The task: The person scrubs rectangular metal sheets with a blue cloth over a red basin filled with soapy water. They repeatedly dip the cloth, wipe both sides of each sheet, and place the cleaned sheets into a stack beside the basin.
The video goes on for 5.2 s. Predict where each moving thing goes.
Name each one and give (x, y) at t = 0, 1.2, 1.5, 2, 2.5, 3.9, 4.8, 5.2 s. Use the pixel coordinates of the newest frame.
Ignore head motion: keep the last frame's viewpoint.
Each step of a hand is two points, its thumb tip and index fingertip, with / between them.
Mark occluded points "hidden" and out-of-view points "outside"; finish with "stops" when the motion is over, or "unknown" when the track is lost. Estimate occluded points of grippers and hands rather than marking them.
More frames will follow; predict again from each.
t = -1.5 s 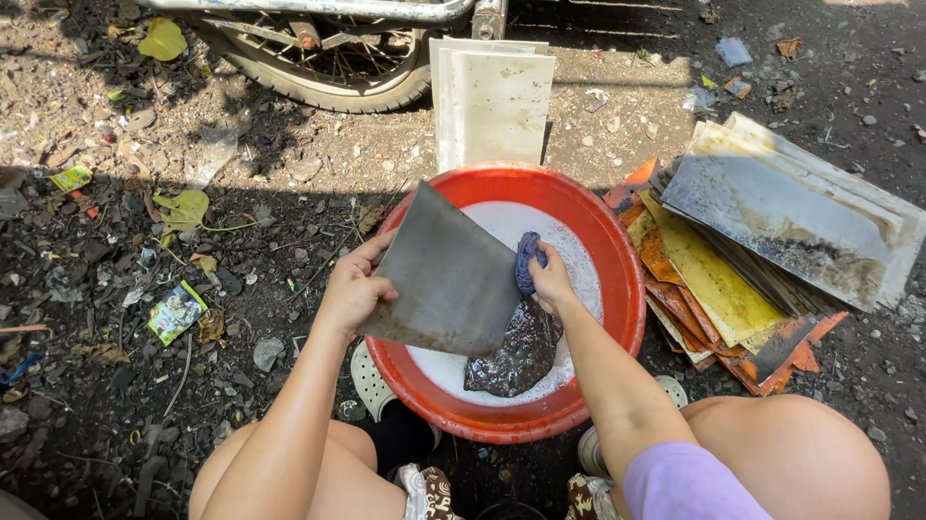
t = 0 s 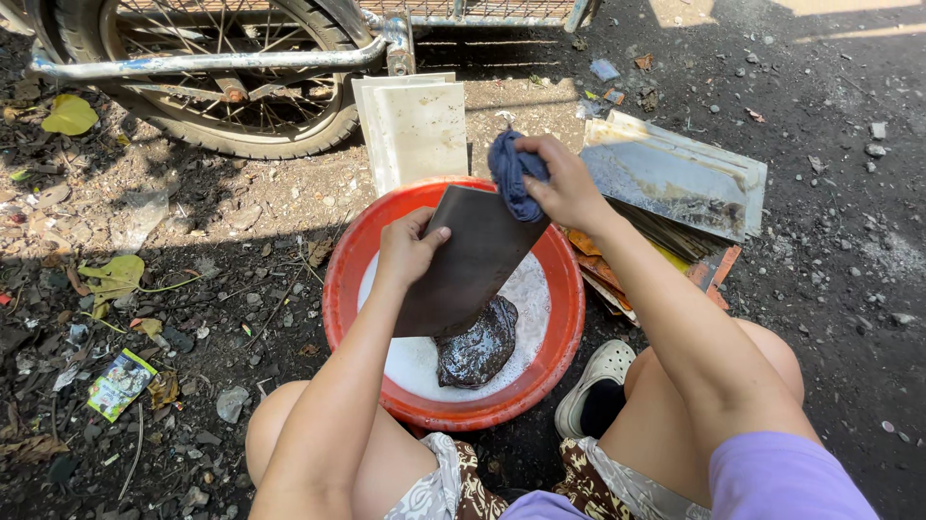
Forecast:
gray rectangular metal sheet: (466, 257) (457, 290) (452, 305) (438, 282) (428, 283) (440, 267) (433, 281) (432, 269)
blue cloth: (514, 173) (479, 210) (462, 206) (479, 269) (433, 260) (521, 299) (436, 228) (436, 270)
left hand: (448, 234)/(444, 217) (416, 270)/(415, 244) (440, 275)/(433, 240) (409, 279)/(393, 247) (395, 282)/(373, 257) (408, 271)/(399, 234) (414, 264)/(413, 214) (412, 261)/(405, 213)
right hand: (522, 184)/(518, 149) (482, 212)/(475, 185) (471, 207)/(480, 184) (481, 282)/(489, 260) (427, 289)/(434, 265) (519, 307)/(518, 286) (439, 243)/(461, 208) (437, 281)/(454, 240)

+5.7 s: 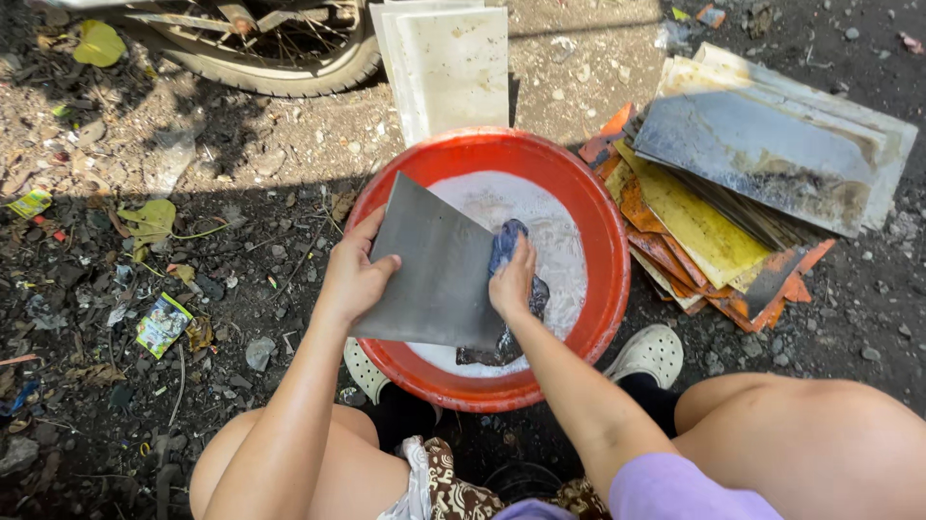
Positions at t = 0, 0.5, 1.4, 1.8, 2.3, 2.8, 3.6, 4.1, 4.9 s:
gray rectangular metal sheet: (431, 267) (423, 268) (482, 276) (437, 257) (429, 266) (424, 271) (423, 278) (429, 269) (414, 293)
blue cloth: (506, 246) (484, 247) (588, 265) (562, 245) (550, 247) (433, 229) (492, 237) (495, 250) (441, 290)
left hand: (396, 257)/(385, 202) (388, 260)/(376, 208) (454, 290)/(482, 290) (373, 279)/(387, 242) (367, 244)/(375, 225) (386, 239)/(388, 221) (364, 253)/(370, 237) (371, 248)/(378, 232) (352, 262)/(368, 248)
right hand: (500, 257)/(515, 218) (487, 287)/(490, 241) (592, 256)/(597, 234) (566, 263)/(561, 231) (553, 259)/(554, 232) (445, 247)/(443, 217) (492, 248)/(494, 223) (498, 260)/(503, 244) (451, 296)/(447, 271)

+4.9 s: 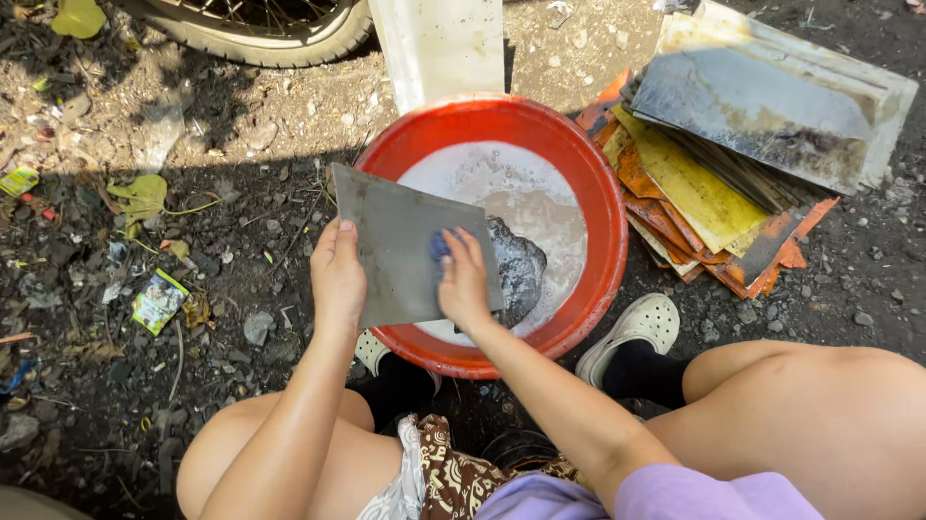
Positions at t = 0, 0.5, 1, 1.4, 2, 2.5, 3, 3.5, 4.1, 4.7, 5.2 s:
blue cloth: (440, 247) (499, 273) (498, 293) (479, 198) (440, 199) (444, 202) (487, 215) (487, 207) (487, 247) (481, 227) (414, 258)
left hand: (346, 216)/(363, 203) (347, 229)/(357, 210) (340, 233)/(352, 220) (366, 228)/(366, 227) (360, 229)/(363, 220) (363, 228)/(364, 217) (368, 251)/(359, 228) (372, 252)/(357, 223) (367, 246)/(355, 222) (380, 244)/(366, 207) (391, 260)/(362, 189)
right hand: (449, 254)/(445, 227) (502, 277)/(497, 257) (503, 298)/(502, 280) (478, 196)/(478, 183) (450, 213)/(448, 186) (447, 218)/(444, 192) (493, 235)/(491, 206) (492, 219)/(495, 202) (484, 244)/(490, 231) (483, 234)/(487, 222) (412, 261)/(400, 237)

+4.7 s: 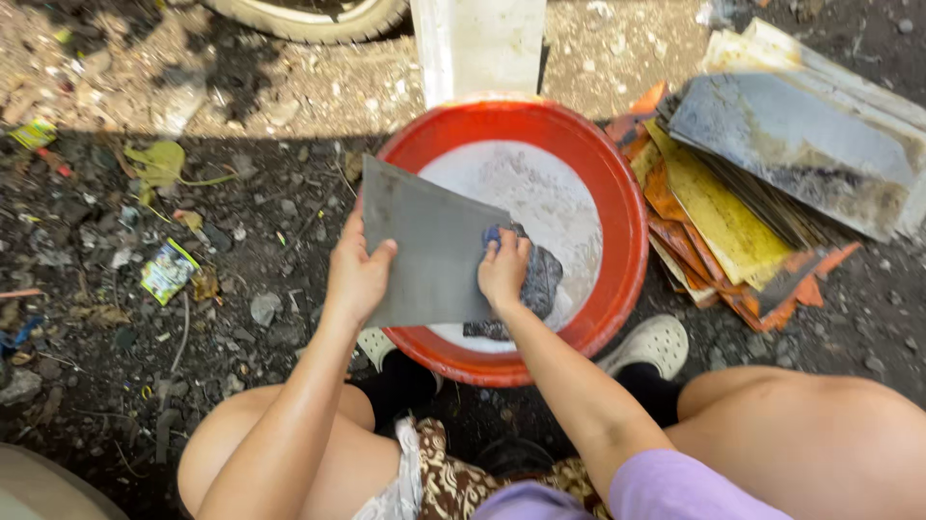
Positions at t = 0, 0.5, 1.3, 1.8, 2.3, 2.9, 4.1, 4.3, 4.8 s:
gray rectangular metal sheet: (434, 248) (440, 254) (450, 237) (483, 234) (511, 140) (461, 209) (450, 241) (453, 254) (455, 252)
blue cloth: (493, 237) (426, 264) (427, 183) (513, 144) (657, 160) (568, 220) (505, 212) (525, 215) (529, 214)
left hand: (394, 247)/(383, 208) (403, 263)/(381, 190) (425, 236)/(417, 172) (415, 203)/(398, 165) (423, 209)/(401, 204) (403, 187)/(402, 179) (403, 230)/(381, 174) (404, 245)/(380, 192) (411, 245)/(377, 190)
right hand: (495, 244)/(500, 232) (424, 267)/(414, 242) (430, 206)/(433, 173) (491, 160)/(495, 114) (657, 142)/(689, 127) (573, 229)/(577, 207) (520, 215)/(521, 199) (536, 217)/(540, 206) (532, 223)/(539, 216)

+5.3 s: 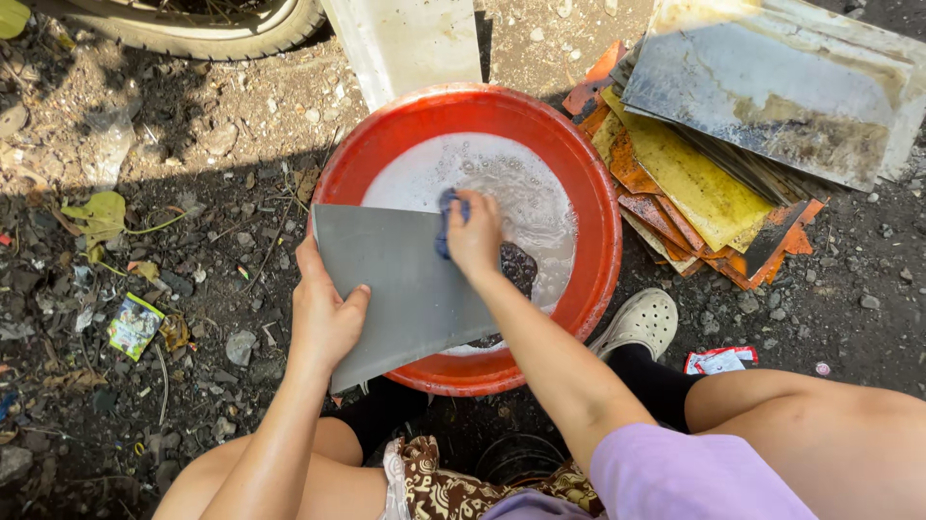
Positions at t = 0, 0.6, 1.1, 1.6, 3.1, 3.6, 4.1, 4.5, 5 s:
blue cloth: (449, 220) (480, 228) (500, 223) (396, 299) (491, 281) (486, 294) (400, 212) (494, 227) (406, 263)
left hand: (362, 284)/(311, 227) (369, 286)/(320, 227) (365, 287)/(321, 231) (365, 269)/(339, 226) (346, 286)/(314, 247) (348, 283)/(310, 241) (356, 283)/(317, 234) (364, 277)/(327, 230) (351, 265)/(325, 234)
right hand: (456, 200)/(460, 191) (487, 202)/(497, 190) (511, 205)/(514, 196) (412, 295)/(409, 270) (495, 287)/(500, 272) (488, 292)/(494, 278) (404, 222)/(412, 200) (494, 229)/(501, 216) (410, 276)/(417, 252)

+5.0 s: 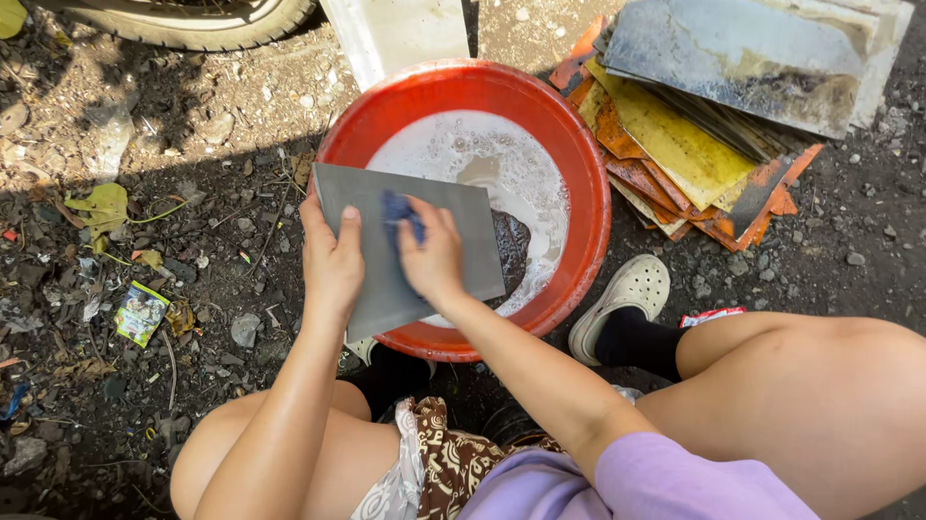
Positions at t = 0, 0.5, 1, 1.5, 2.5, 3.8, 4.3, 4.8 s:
blue cloth: (401, 217) (420, 289) (448, 243) (468, 183) (499, 145) (368, 232) (409, 231) (484, 172)
left hand: (348, 214)/(321, 187) (329, 208)/(324, 187) (331, 214)/(318, 185) (364, 243)/(319, 193) (354, 242)/(307, 201) (337, 230)/(320, 205) (342, 231)/(325, 206) (357, 226)/(332, 193)
right hand: (406, 229)/(411, 206) (424, 304)/(410, 278) (455, 246)/(455, 226) (472, 180)/(472, 168) (507, 148)/(512, 131) (361, 253)/(355, 229) (418, 234)/(416, 216) (489, 180)/(497, 159)

